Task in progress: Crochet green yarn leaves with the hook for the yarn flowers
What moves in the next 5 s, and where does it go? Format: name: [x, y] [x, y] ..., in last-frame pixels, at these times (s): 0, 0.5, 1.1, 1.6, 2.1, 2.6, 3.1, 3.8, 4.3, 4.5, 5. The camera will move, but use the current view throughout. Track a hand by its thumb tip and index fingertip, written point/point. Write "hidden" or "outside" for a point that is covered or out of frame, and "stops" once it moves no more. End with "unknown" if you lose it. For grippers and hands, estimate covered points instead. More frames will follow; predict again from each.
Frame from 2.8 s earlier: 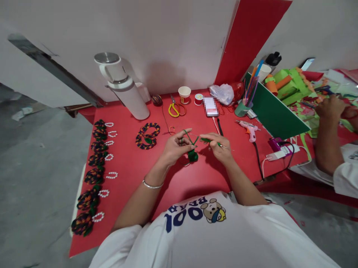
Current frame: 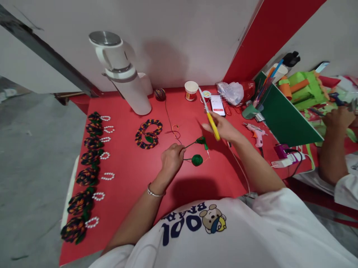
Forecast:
green crocheted leaf: [200, 140] [200, 140] [200, 140] [200, 140] [200, 140] [197, 145] [184, 145] [186, 152] [178, 150] [182, 152] [187, 148]
yellow and red scissors: [210, 118] [221, 159] [215, 152] [218, 142] [203, 122] stops
left hand: [185, 149]/[185, 150] [195, 139]/[193, 142] [201, 142]/[197, 146] [200, 143]/[197, 148] [173, 149]/[173, 150] [198, 145]/[198, 147] [191, 146]/[187, 143] [189, 148]/[187, 150] [182, 143]/[181, 145] [186, 144]/[184, 146] [191, 150]/[190, 147]
right hand: [201, 126]/[201, 113] [219, 156]/[209, 161] [211, 144]/[202, 155] [214, 137]/[205, 142] [207, 126]/[206, 122] [213, 148]/[210, 147] [203, 152]/[198, 147] [202, 149]/[196, 146] [207, 145]/[202, 144] [201, 143]/[198, 142] [195, 141]/[194, 145]

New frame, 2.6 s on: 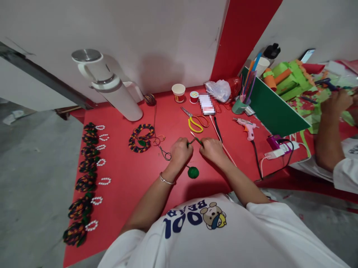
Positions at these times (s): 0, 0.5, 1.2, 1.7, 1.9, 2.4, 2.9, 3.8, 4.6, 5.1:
green-handled crochet hook: [199, 141] [193, 147] [191, 145] [195, 142] [194, 142] hidden hidden [200, 142] stops
green crocheted leaf: [189, 144] [173, 145] [175, 151] [168, 150] [171, 151] [176, 148] [179, 148] [178, 150] [178, 149] [176, 148]
left hand: [189, 144]/[190, 146] [180, 145]/[176, 143] [177, 147]/[176, 150] [170, 143]/[170, 145] [173, 144]/[173, 146] [179, 149]/[179, 146] [181, 150]/[182, 147] [178, 149]/[175, 148] [177, 149]/[174, 147] [171, 147]/[169, 146]
right hand: [204, 145]/[201, 145] [193, 150]/[188, 146] [191, 148]/[186, 145] [196, 143]/[193, 143] [189, 142]/[187, 141] [183, 140]/[183, 144] [192, 130]/[192, 134] [180, 148]/[182, 151] stops

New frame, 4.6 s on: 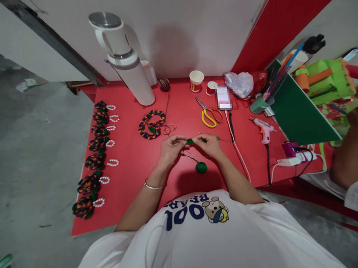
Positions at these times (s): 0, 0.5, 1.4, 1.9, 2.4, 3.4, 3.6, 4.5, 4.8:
right hand: [192, 139]/[192, 143] [194, 141]/[194, 144] [191, 143]/[191, 146] [189, 143]/[188, 146] [194, 137]/[190, 137] [194, 136]/[193, 138] [197, 134]/[197, 127] [196, 138]/[194, 143] [194, 136]/[191, 143]

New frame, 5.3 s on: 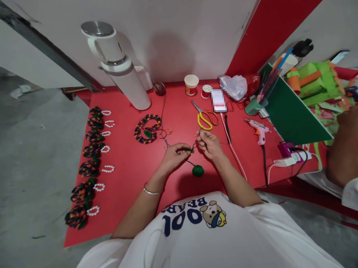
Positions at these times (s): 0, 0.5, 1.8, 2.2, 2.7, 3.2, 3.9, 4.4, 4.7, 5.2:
green crocheted leaf: [189, 150] [186, 142] [185, 148] [186, 148] [186, 148] stops
yellow and red scissors: [204, 117] [204, 117] [188, 132] [192, 129] [197, 146] [195, 147] [200, 144] [198, 144] [207, 135] [210, 130]
left hand: [192, 151]/[190, 149] [188, 137]/[186, 138] [178, 132]/[178, 134] [183, 135]/[183, 137] [179, 133]/[179, 134] stops
right hand: [199, 132]/[198, 134] [188, 139]/[187, 143] [179, 136]/[182, 123] [181, 132]/[187, 121] [188, 151]/[190, 133] [187, 153]/[188, 136] [189, 147]/[191, 138] [189, 147]/[191, 138] [202, 137]/[207, 125] [179, 133]/[180, 134]

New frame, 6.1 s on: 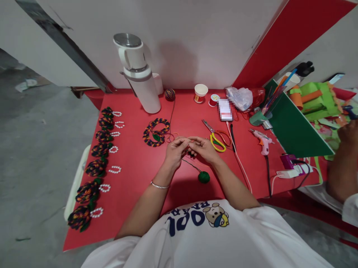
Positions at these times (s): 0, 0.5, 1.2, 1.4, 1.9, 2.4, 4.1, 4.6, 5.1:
right hand: [189, 144]/[186, 140] [188, 145]/[189, 148] [189, 148]/[188, 148] [189, 147]/[189, 147] [190, 144]/[191, 146] [194, 138]/[194, 141] [192, 143]/[191, 144] [191, 143]/[190, 144] [191, 140]/[191, 142]

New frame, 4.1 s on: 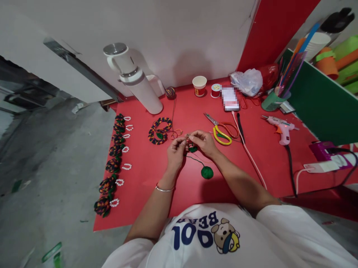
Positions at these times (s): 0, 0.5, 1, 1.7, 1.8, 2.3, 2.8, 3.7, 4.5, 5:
pink hot glue gun: [283, 129] [283, 129] [283, 129] [283, 129] [283, 129] [283, 129] [267, 135] [235, 147] [233, 147] [230, 148]
left hand: [186, 140]/[185, 140] [187, 141]/[185, 140] [184, 139]/[180, 139] [184, 142]/[184, 137] [184, 143]/[186, 142] [193, 146]/[191, 147] [195, 146]/[195, 147] [205, 151]/[207, 153] [204, 151]/[205, 153] [203, 150]/[204, 152]
right hand: [188, 137]/[189, 138] [188, 137]/[189, 139] [188, 134]/[190, 136] [185, 140]/[186, 141] [185, 142]/[185, 143] [243, 130]/[239, 128] unknown

